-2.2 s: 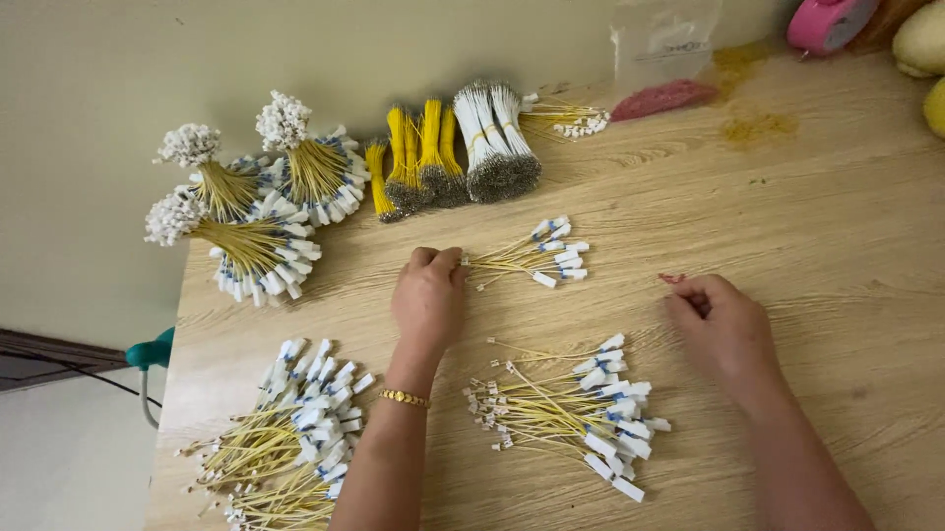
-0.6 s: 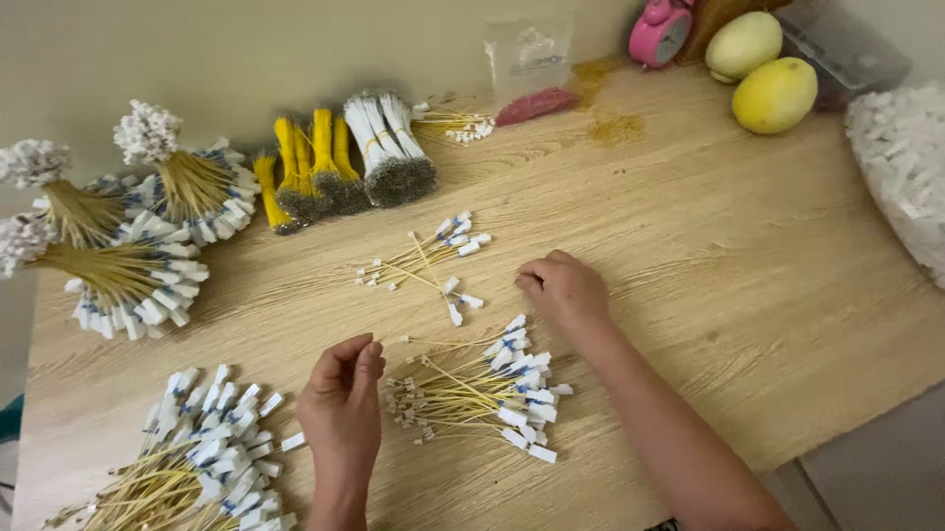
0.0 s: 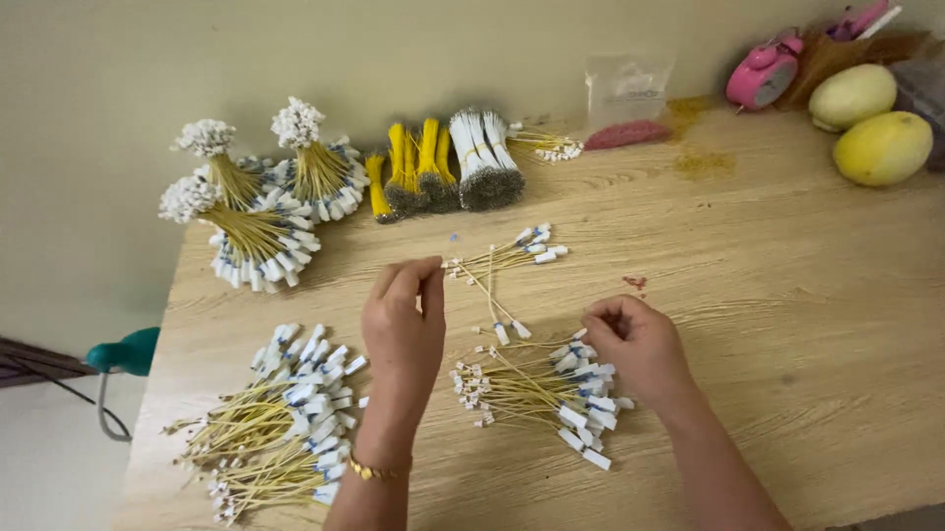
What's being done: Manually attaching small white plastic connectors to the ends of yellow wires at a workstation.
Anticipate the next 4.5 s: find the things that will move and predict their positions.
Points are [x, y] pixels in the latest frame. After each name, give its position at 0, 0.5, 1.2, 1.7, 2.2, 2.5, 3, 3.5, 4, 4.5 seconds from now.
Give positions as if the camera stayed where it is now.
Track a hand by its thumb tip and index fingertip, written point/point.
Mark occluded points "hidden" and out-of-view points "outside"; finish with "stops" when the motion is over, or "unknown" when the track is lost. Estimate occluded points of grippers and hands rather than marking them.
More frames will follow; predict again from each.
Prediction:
yellow wire with white connectors: [501, 354] [490, 369] [499, 390] [499, 393] [487, 415] [502, 403] [559, 417] hidden hidden hidden
yellow wire with white connectors: [490, 292] [490, 292] [490, 292] [490, 292] [490, 292] [490, 292] [490, 292] [494, 301] [515, 360] [506, 398]
left hand: [439, 270]/[437, 263] [465, 374]/[463, 355] [485, 404]/[482, 373] [481, 400]/[475, 367] [480, 422]/[476, 388] [482, 401]/[482, 370] [508, 256]/[491, 232] [491, 246]/[488, 241] [458, 295]/[464, 284] [456, 363]/[462, 355]
right hand: [588, 323]/[591, 320] [503, 384]/[502, 374] [500, 402]/[505, 394] [506, 406]/[499, 397] [494, 417]/[488, 412] [512, 405]/[506, 399] [659, 311]/[668, 307] [656, 298]/[659, 296] [611, 331]/[608, 318] [530, 379]/[515, 369]

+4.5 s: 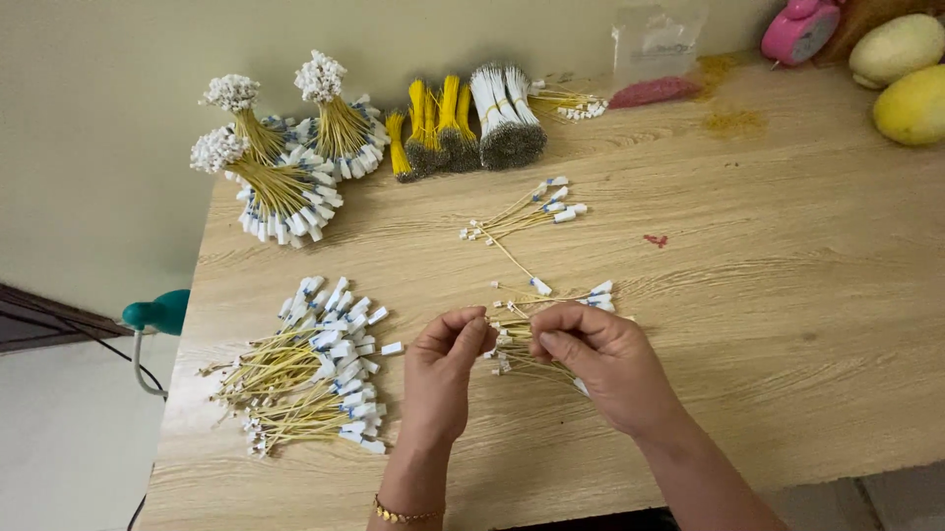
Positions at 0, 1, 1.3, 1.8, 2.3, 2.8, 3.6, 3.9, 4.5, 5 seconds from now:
yellow wire with white connectors: [511, 257] [511, 257] [511, 257] [511, 257] [511, 257] [511, 257] [511, 257] [511, 257] [538, 239] [539, 348]
left hand: [479, 324]/[484, 317] [499, 353]/[489, 338] [500, 357]/[492, 341] [500, 356]/[489, 340] [502, 362]/[495, 350] [504, 364]/[492, 344] [472, 243]/[476, 221] [493, 236]/[500, 230] [493, 235]/[491, 232] [480, 308]/[482, 298]
right hand: [553, 337]/[538, 328] [519, 357]/[514, 344] [523, 361]/[523, 351] [522, 361]/[518, 356] [518, 366]/[518, 357] [529, 365]/[519, 358] [682, 258]/[681, 249] [695, 261]/[701, 254] [666, 247]/[671, 243] [541, 321]/[532, 312]

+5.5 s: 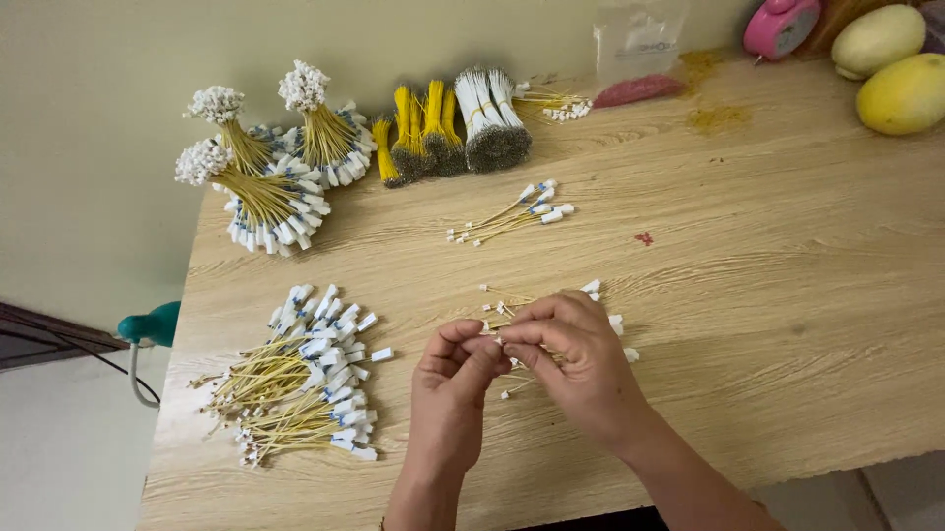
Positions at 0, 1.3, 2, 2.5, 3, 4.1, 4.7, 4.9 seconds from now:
yellow wire with white connectors: [509, 344] [517, 356] [546, 361] hidden hidden hidden hidden hidden
yellow wire with white connectors: hidden hidden hidden [523, 236] [526, 239] [524, 340] [516, 341] [515, 345]
left hand: [487, 346]/[479, 329] [503, 360]/[495, 340] [474, 328]/[470, 315] [486, 237]/[481, 239] [489, 238]/[488, 241] [481, 313]/[487, 301] [500, 349]/[492, 327] [504, 354]/[500, 331]
right hand: [513, 351]/[506, 336] [523, 368]/[515, 358] [532, 339]/[515, 326] [692, 259]/[692, 248] [664, 258]/[672, 256] [538, 325]/[530, 315] [517, 347]/[516, 333] [520, 352]/[517, 343]

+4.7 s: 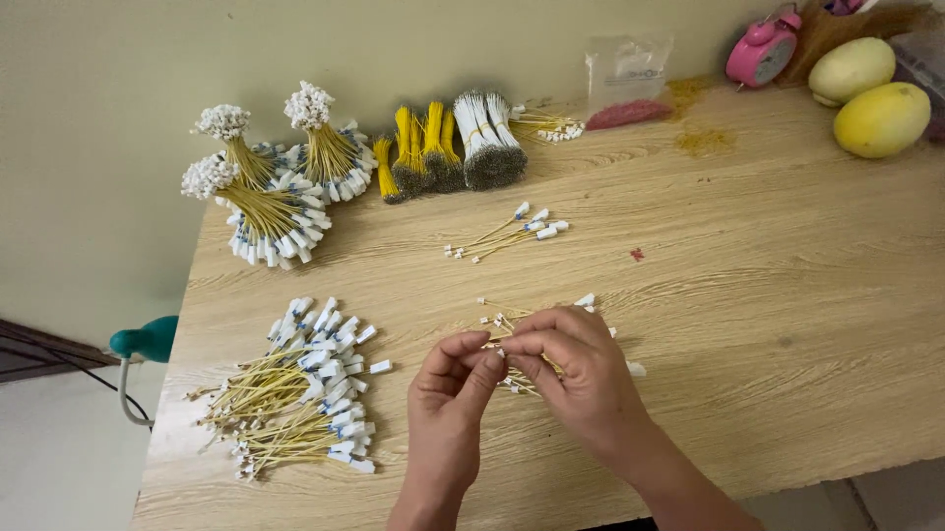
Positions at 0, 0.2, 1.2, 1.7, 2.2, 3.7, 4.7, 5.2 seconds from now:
yellow wire with white connectors: [509, 354] [508, 358] [506, 359] [600, 371] [600, 371] hidden hidden hidden
yellow wire with white connectors: [490, 232] [490, 232] [490, 232] [490, 232] [526, 237] [519, 371] stops
left hand: [493, 362]/[485, 340] [497, 367]/[493, 344] [495, 364]/[492, 340] [450, 266]/[450, 249] [471, 257]/[467, 258] [473, 343]/[476, 333] [498, 365]/[490, 336] [502, 370]/[495, 341]
right hand: [511, 360]/[510, 346] [514, 365]/[511, 356] [509, 364]/[498, 355] [686, 286]/[689, 274] [667, 277]/[670, 273] [528, 351]/[517, 343] [519, 369]/[511, 356] [516, 372]/[510, 367]

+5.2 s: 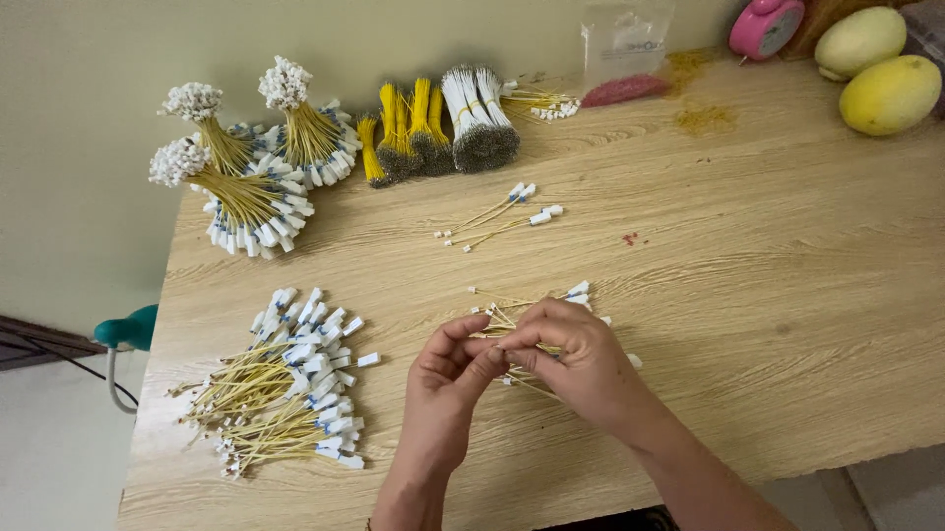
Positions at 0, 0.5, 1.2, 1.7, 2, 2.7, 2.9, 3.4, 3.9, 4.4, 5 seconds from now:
yellow wire with white connectors: [499, 229] [499, 229] [499, 229] [503, 241] [499, 238] [518, 362] [520, 366] [515, 377] [512, 376] [533, 359] hidden
yellow wire with white connectors: [514, 224] [514, 224] [514, 224] [514, 224] [514, 224] [514, 224] [514, 224] [514, 224] [514, 224] [514, 224] [551, 231]
left hand: [495, 354]/[488, 324] [494, 352]/[490, 325] [465, 263]/[460, 251] [453, 259]/[449, 257] [453, 261]/[450, 258] [487, 362]/[485, 339] [491, 371]/[483, 342] [497, 381]/[491, 352] [494, 377]/[487, 343] [493, 366]/[491, 339] [502, 266]/[492, 259]
right hand: [509, 357]/[503, 351] [507, 354]/[500, 346] [671, 259]/[673, 255] [663, 270]/[668, 268] [637, 296]/[637, 285] [509, 366]/[509, 355] [510, 369]/[511, 358] [513, 382]/[515, 375] [516, 382]/[508, 375] [526, 355]/[523, 345] [661, 258]/[667, 249]

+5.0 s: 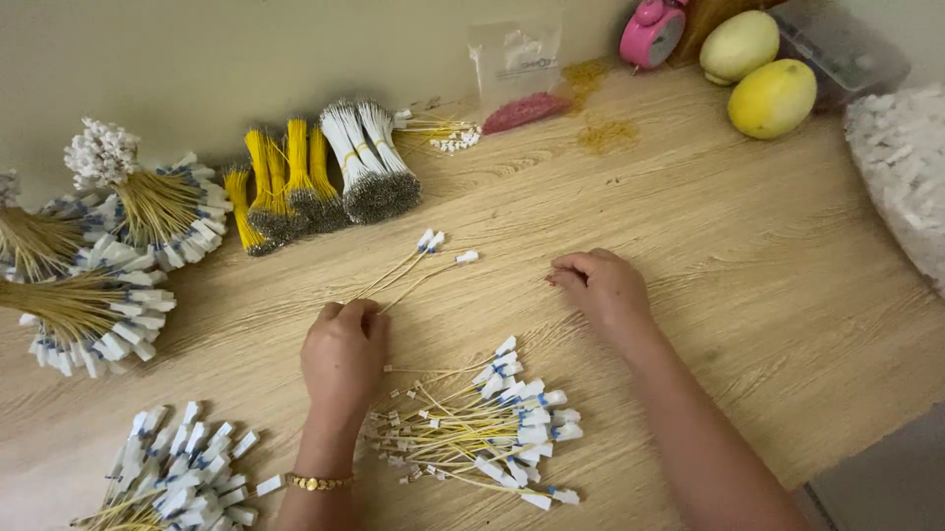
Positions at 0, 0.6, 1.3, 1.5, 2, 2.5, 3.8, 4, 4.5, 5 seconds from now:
yellow wire with white connectors: [425, 276] [398, 322] [421, 492] [367, 485] [364, 496] [369, 495] hidden hidden hidden hidden
yellow wire with white connectors: [405, 270] [405, 270] [405, 270] [405, 270] [405, 270] [405, 270] [405, 270] [402, 271] [383, 279] [407, 331]
left hand: [383, 316]/[371, 308] [351, 338]/[345, 335] [355, 435]/[357, 410] [357, 446]/[353, 415] [368, 464]/[357, 425] [376, 467]/[366, 425] [351, 306]/[342, 294] [351, 300]/[344, 296] [339, 313]/[333, 310] [356, 359]/[357, 347]
right hand: [552, 277]/[558, 265] [539, 292]/[542, 294] [402, 444]/[389, 440] [381, 466]/[373, 454] [382, 479]/[371, 466] [379, 486]/[378, 480] [556, 283]/[560, 278] [550, 285]/[558, 280] [552, 296]/[556, 298] [538, 287]/[535, 282]

